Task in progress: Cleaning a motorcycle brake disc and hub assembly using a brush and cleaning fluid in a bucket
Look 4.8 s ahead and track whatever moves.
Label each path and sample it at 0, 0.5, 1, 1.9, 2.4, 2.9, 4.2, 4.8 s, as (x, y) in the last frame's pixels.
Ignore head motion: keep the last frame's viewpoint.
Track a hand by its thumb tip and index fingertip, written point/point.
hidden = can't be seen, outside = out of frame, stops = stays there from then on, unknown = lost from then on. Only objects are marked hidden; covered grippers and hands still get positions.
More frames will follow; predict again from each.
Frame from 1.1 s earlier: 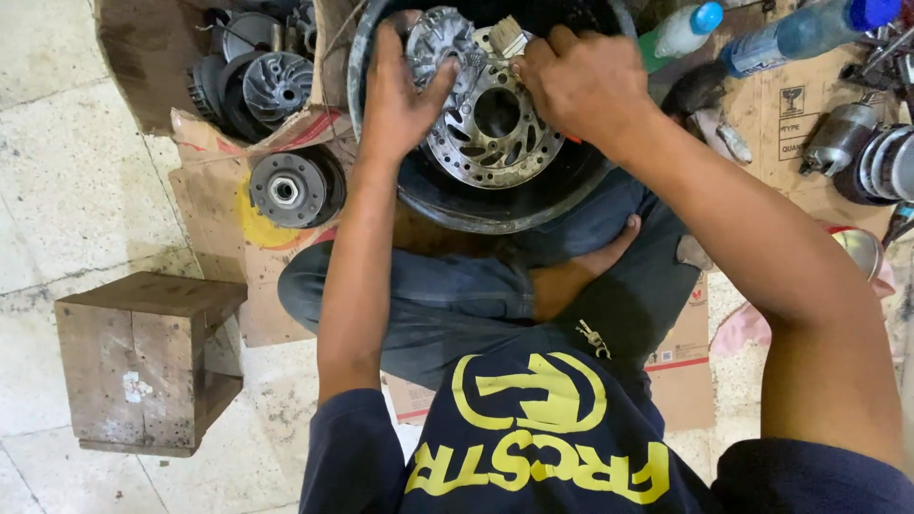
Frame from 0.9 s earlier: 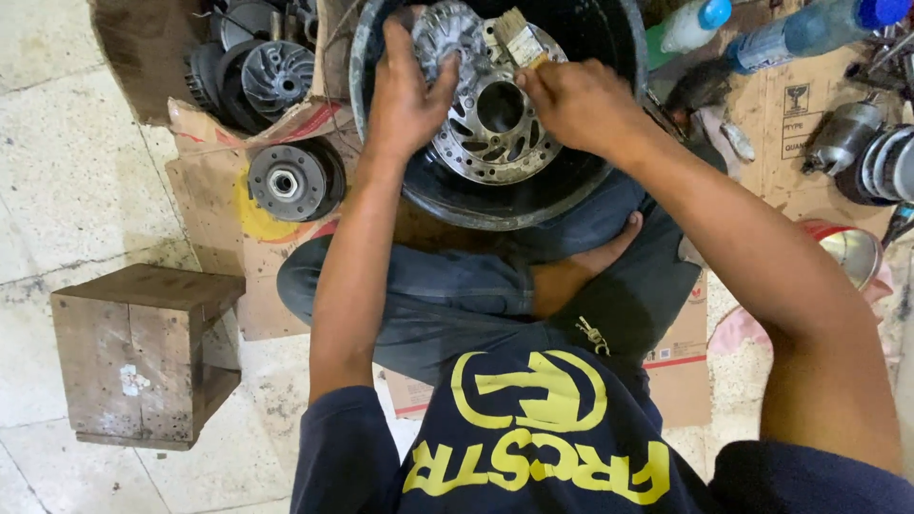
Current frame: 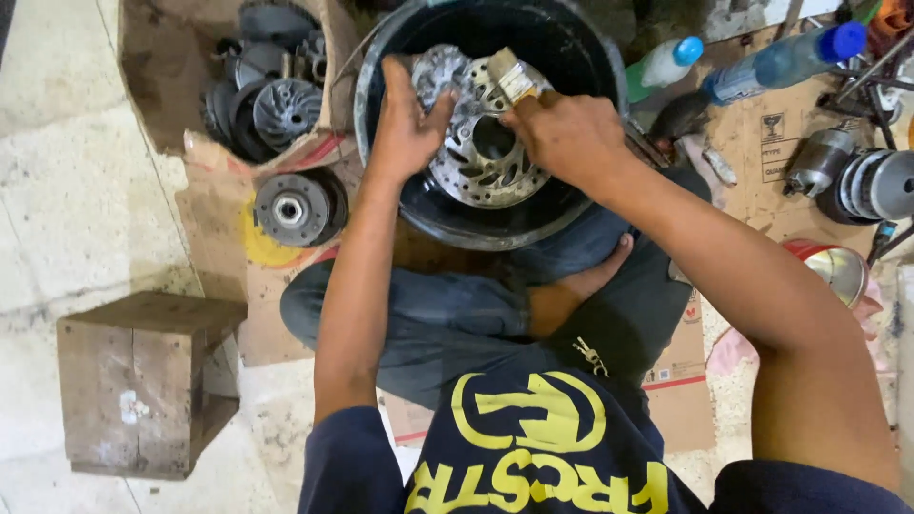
grey finned metal hub piece: (440, 79) (436, 90) (448, 82) (452, 72) (453, 72) (451, 72) (450, 77) (458, 86)
yellow-handled paintbrush: (523, 89) (519, 102) (522, 92) (527, 100) (525, 99) (526, 103) (524, 106) (535, 111)
left hand: (453, 92)/(424, 62) (449, 101)/(420, 61) (454, 103)/(426, 69) (455, 92)/(412, 36) (459, 88)/(426, 37) (456, 89)/(413, 38) (459, 90)/(411, 43) (457, 100)/(448, 40)
right hand: (506, 120)/(532, 108) (494, 136)/(501, 181) (512, 116)/(543, 111) (522, 93)/(534, 64) (516, 100)/(545, 76) (536, 109)/(577, 118) (509, 135)/(520, 178) (576, 143)/(553, 150)

